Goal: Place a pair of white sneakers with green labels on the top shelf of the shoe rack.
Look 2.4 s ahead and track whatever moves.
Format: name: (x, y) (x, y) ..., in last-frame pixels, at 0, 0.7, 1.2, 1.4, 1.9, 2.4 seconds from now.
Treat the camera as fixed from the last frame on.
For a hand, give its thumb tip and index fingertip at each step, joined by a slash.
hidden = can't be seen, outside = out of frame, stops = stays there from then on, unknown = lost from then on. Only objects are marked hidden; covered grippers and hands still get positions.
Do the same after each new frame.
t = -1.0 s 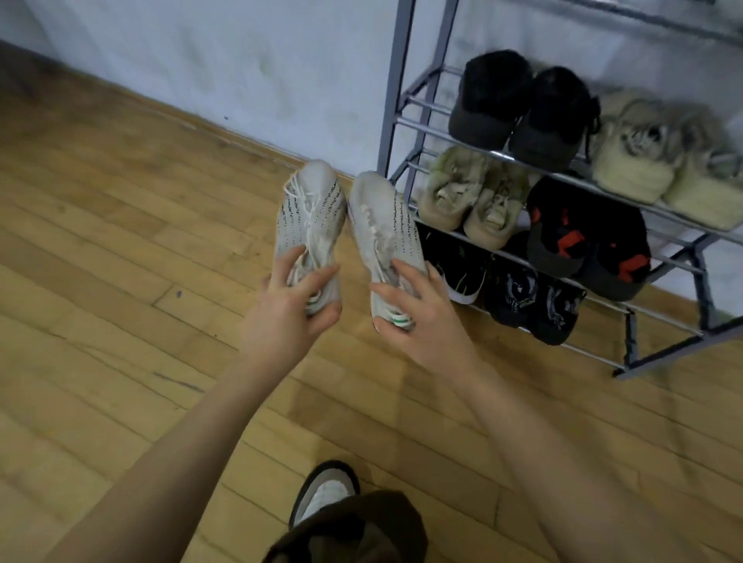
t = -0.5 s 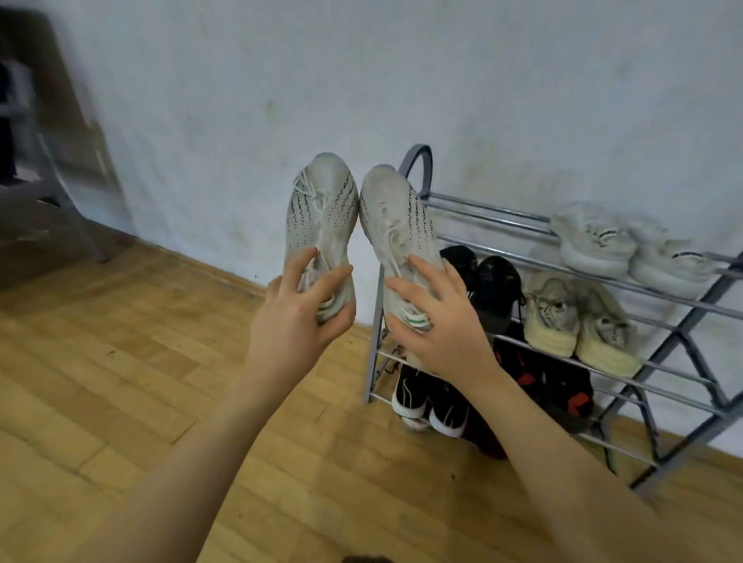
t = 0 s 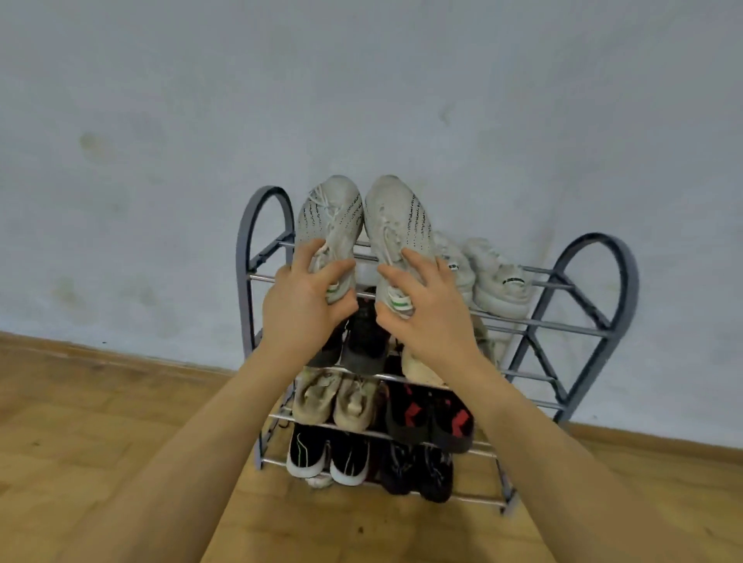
white knit sneaker with green label: (330, 232) (332, 244) (320, 244) (320, 247) (328, 245) (333, 246)
white knit sneaker with green label: (398, 238) (393, 226) (371, 254) stops
left hand: (357, 292)/(354, 264) (344, 275)/(338, 260) (331, 276)/(332, 240) (329, 285)/(336, 257) (333, 278)/(338, 250) (335, 276)/(329, 244)
right hand: (378, 301)/(380, 272) (369, 259)/(379, 230) (350, 276)/(364, 236) (354, 301)/(353, 258) (357, 278)/(357, 246) (371, 277)/(373, 238)

